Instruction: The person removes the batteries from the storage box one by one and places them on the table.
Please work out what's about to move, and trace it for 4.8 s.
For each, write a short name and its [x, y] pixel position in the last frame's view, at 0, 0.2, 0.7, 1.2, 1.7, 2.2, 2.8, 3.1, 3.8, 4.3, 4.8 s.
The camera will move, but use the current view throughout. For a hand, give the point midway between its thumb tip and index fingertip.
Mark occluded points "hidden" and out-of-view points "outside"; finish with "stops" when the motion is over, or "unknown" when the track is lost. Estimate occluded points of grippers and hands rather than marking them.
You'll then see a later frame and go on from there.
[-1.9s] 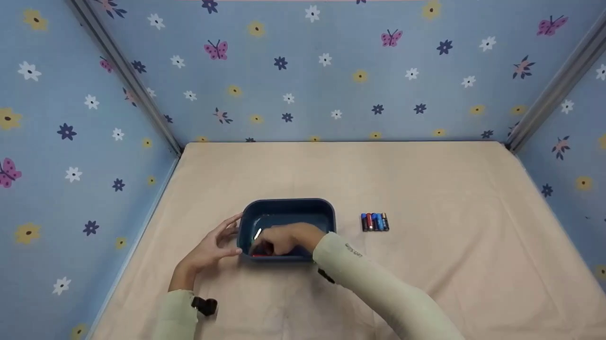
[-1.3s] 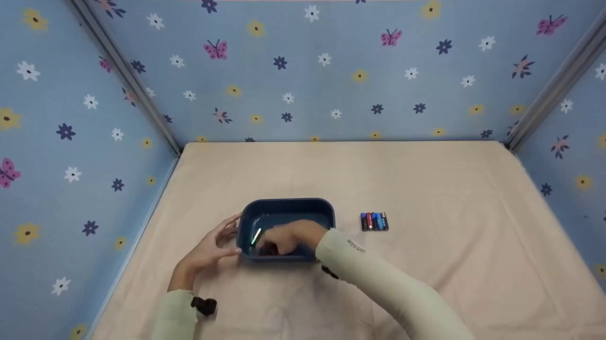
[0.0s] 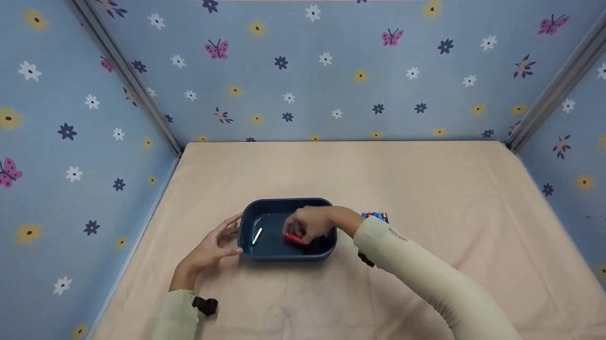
red battery: [294, 238] [296, 237] [309, 226] [328, 221] [356, 216] [390, 214] [395, 218] [392, 220] stops
right hand: [288, 235] [290, 233] [302, 222] [321, 217] [349, 213] [383, 211] [388, 215] [385, 217] [381, 218] [382, 217] [384, 205]

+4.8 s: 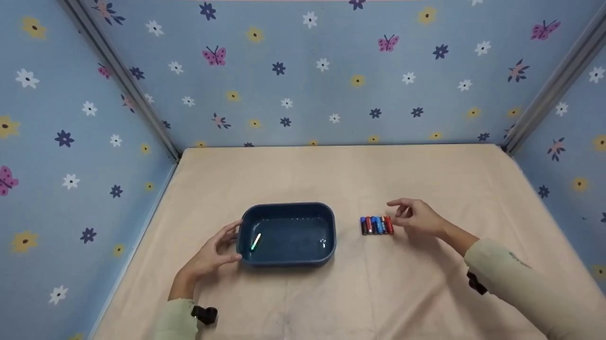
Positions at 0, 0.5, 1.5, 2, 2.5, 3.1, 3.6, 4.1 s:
right hand: [382, 209] [375, 199] [337, 182] [306, 180] [279, 189] [258, 211] [254, 232] [253, 239]

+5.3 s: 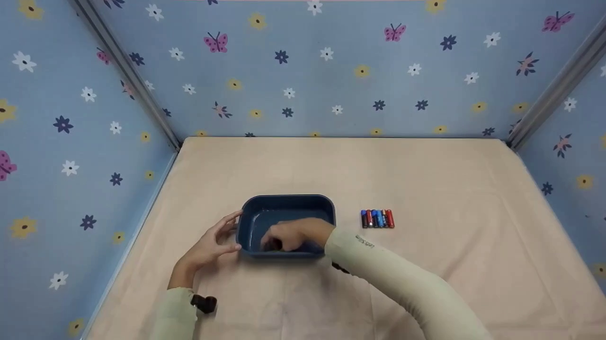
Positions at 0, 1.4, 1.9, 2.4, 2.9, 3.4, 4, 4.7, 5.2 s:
green and gold battery: hidden [281, 245] [284, 235] [289, 229] [300, 222] [323, 216] [365, 213] [392, 215] [396, 219]
right hand: [265, 244] [274, 241] [277, 231] [283, 225] [294, 218] [316, 212] [356, 209] [385, 213] [389, 216]

